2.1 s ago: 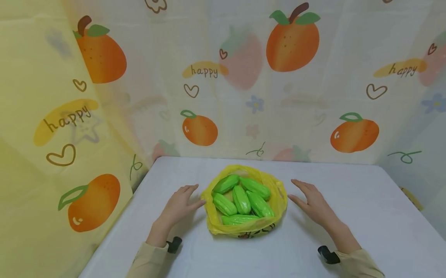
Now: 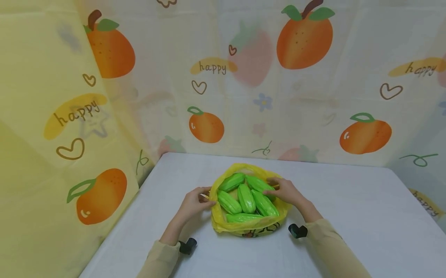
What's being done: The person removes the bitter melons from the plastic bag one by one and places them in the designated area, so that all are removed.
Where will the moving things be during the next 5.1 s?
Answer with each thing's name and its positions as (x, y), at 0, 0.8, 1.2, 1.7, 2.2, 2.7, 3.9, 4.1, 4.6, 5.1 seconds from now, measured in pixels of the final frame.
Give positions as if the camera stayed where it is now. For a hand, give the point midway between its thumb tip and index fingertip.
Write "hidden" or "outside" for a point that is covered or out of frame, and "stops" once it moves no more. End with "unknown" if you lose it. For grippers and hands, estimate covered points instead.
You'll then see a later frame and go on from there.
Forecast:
green bitter melon: (259, 185) (260, 186) (264, 186) (272, 183) (279, 182) (289, 181) (312, 185) (313, 186) (317, 188) (317, 189)
right hand: (260, 185) (261, 187) (265, 186) (273, 184) (279, 183) (289, 182) (310, 187) (312, 188) (316, 189) (317, 190)

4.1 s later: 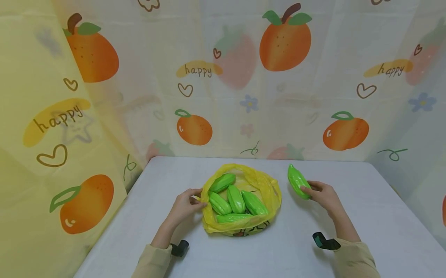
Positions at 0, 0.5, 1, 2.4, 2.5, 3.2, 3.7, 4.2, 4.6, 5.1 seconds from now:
right hand: (298, 184) (302, 185) (303, 186) (296, 186) (296, 186) (294, 187) (295, 187) (301, 183) (302, 179) (294, 176)

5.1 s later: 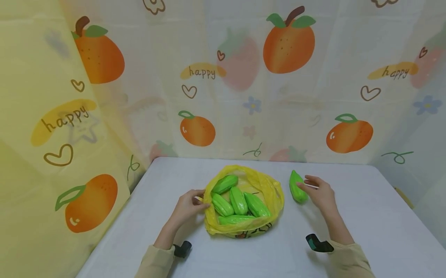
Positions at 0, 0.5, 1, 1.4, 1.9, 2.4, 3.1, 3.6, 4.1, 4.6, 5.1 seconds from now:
right hand: (296, 179) (285, 180) (273, 182) (263, 186) (257, 193) (256, 199) (253, 204) (252, 206) (253, 206) (254, 205) (255, 200)

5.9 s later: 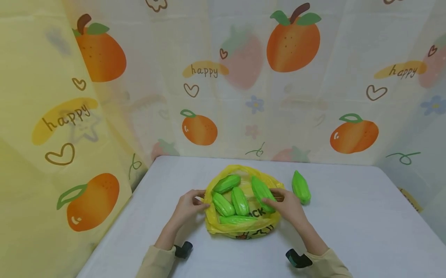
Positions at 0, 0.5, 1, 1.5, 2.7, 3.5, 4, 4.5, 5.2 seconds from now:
green bitter melon: (264, 195) (271, 190) (282, 187) (292, 184) (314, 184) (322, 188) (324, 190) (322, 190) (320, 189)
right hand: (261, 194) (270, 190) (280, 186) (290, 183) (313, 184) (322, 188) (324, 188) (323, 189) (319, 188)

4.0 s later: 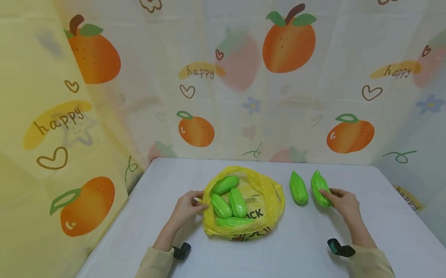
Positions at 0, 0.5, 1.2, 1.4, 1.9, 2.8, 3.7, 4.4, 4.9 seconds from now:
right hand: (321, 189) (320, 189) (317, 189) (316, 189) (315, 188) (317, 189) (320, 191) (321, 187) (305, 186)

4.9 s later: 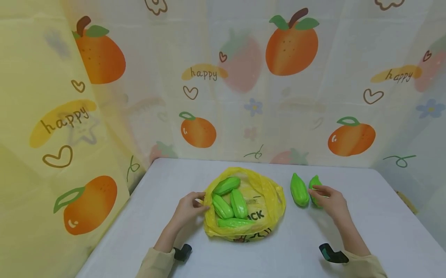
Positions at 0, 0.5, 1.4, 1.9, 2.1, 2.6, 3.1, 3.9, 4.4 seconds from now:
right hand: (306, 188) (289, 189) (265, 194) (250, 204) (247, 209) (247, 216) (246, 221) (244, 221) (243, 226)

